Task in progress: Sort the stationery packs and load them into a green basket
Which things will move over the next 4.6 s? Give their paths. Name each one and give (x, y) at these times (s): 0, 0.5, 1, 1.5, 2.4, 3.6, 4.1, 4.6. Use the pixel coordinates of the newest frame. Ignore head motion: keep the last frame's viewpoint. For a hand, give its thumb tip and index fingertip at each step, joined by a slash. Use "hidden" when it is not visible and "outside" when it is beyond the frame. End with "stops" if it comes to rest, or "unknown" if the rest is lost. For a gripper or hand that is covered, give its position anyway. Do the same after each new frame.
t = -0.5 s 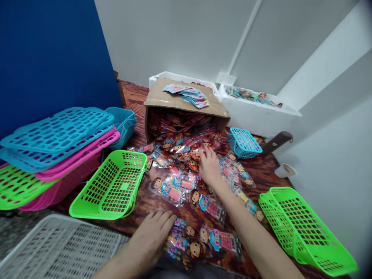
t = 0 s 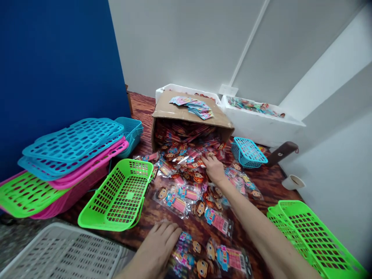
stack of stationery packs: (189, 257) (189, 256) (192, 255) (191, 258) (185, 259) (187, 262) (188, 261) (189, 266)
left hand: (160, 261)/(182, 230) (159, 262)/(182, 232) (164, 255)/(184, 230) (170, 252)/(186, 230) (158, 257)/(179, 233) (160, 255)/(183, 234) (163, 255)/(184, 234) (163, 248)/(195, 232)
right hand: (207, 163)/(201, 156) (229, 194)/(216, 186) (213, 178)/(219, 164) (209, 205)/(202, 203) (200, 233)/(189, 220) (204, 240)/(192, 229) (200, 241)/(189, 230) (199, 243)/(188, 239)

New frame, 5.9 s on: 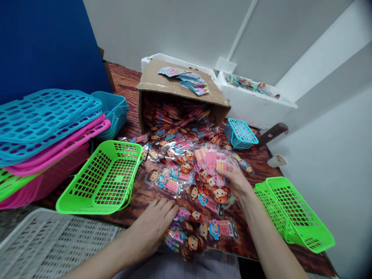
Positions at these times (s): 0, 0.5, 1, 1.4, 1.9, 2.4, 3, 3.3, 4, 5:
stack of stationery packs: (185, 234) (180, 230) (182, 229) (182, 235) (181, 232) (177, 231) (168, 226) (163, 213) (337, 212) (298, 206)
left hand: (162, 228)/(180, 208) (153, 230)/(176, 206) (159, 229)/(179, 209) (167, 227)/(178, 211) (159, 224)/(184, 203) (164, 225)/(177, 205) (160, 230)/(178, 190) (160, 219)/(158, 190) (259, 220)/(260, 211) (274, 188)/(277, 180)
right hand: (216, 169)/(215, 163) (195, 211)/(187, 197) (197, 205)/(188, 198) (186, 210)/(177, 205) (203, 161)/(205, 159) (179, 197)/(173, 197) (175, 237)/(168, 209) (172, 231)/(163, 197) (329, 215)/(316, 188) (292, 206)/(289, 194)

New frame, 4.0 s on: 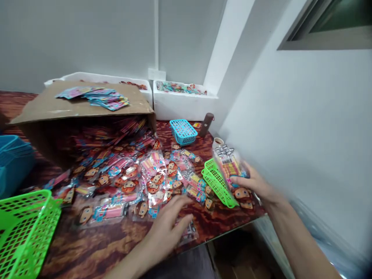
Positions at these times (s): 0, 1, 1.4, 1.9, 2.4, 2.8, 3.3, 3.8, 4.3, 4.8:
stack of stationery packs: (232, 174) (227, 178) (227, 189) (220, 181) (225, 185) (225, 184) (223, 179) (224, 180) (227, 182) (227, 182)
left hand: (189, 210)/(192, 200) (210, 170)/(212, 163) (209, 171)/(210, 163) (209, 172)/(209, 163) (209, 172)/(209, 163) (208, 172)/(210, 163) (210, 172)/(210, 164) (205, 177)/(200, 165) (124, 221)/(130, 214) (116, 219)/(121, 209)
right hand: (228, 179)/(225, 160) (225, 179)/(222, 170) (225, 179)/(220, 174) (228, 178)/(225, 175) (224, 179)/(221, 173) (225, 176)/(218, 171) (220, 182)/(215, 174) (222, 182)/(216, 173) (164, 172)/(170, 163) (158, 166)/(164, 154)

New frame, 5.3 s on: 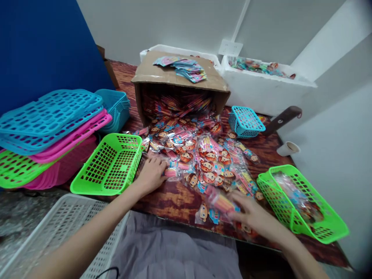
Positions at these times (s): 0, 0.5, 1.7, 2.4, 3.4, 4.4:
red-haired doll stationery pack bunch: (227, 208) (209, 215) (228, 237) (181, 204) (191, 208) (195, 212)
pink doll stationery pack: (165, 170) (172, 191) (190, 224) hidden hidden hidden
left hand: (165, 176)/(168, 168) (176, 184)/(176, 184) (196, 211)/(192, 199) (167, 191)/(173, 179) (172, 199)/(178, 186) (184, 205)/(188, 204)
right hand: (227, 212)/(224, 204) (222, 218)/(219, 215) (230, 225)/(221, 216) (192, 210)/(183, 193) (201, 214)/(198, 194) (207, 209)/(202, 196)

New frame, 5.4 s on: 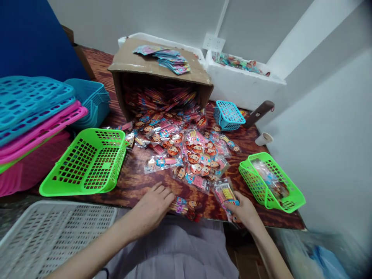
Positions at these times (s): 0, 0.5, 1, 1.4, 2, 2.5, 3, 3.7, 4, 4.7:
red-haired doll stationery pack bunch: (185, 208) (182, 214) (184, 215) (182, 214) (182, 210) (172, 215) (173, 213) (185, 217) (180, 215) (184, 209)
yellow doll stationery packs: (228, 199) (186, 199) (185, 196) (183, 197) hidden hidden hidden hidden hidden hidden
pink doll stationery pack: (194, 180) (194, 180) (194, 180) (194, 180) (181, 174) (208, 187) (199, 189) (194, 188) (202, 186) hidden
pink doll stationery pack: (162, 163) (162, 163) (162, 163) (162, 163) (162, 163) (176, 165) (180, 162) stops
left hand: (167, 205)/(173, 204) (165, 206)/(173, 202) (164, 207)/(174, 203) (164, 208)/(173, 204) (167, 205)/(175, 199) (156, 212)/(165, 205) (157, 210)/(165, 204) (171, 208)/(178, 204) (167, 208)/(174, 205) (166, 206)/(177, 197)
right hand: (226, 202)/(228, 199) (198, 208)/(192, 184) (201, 210)/(189, 186) (197, 209)/(186, 187) (172, 171)/(170, 171) (176, 181)/(172, 182) (200, 194)/(199, 195) (195, 192)/(194, 189) (199, 187)/(200, 169) (205, 146)/(204, 147)

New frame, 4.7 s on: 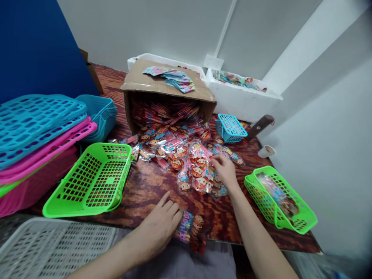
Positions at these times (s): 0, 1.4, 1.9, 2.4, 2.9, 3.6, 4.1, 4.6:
left hand: (172, 226)/(183, 216) (161, 231)/(179, 218) (162, 232)/(179, 216) stops
right hand: (210, 160)/(209, 161) (197, 211)/(186, 182) (195, 211)/(191, 193) (193, 194)/(181, 185) (193, 178)/(184, 176) (201, 208)/(193, 199) (197, 213)/(184, 197) (193, 217)/(181, 200)

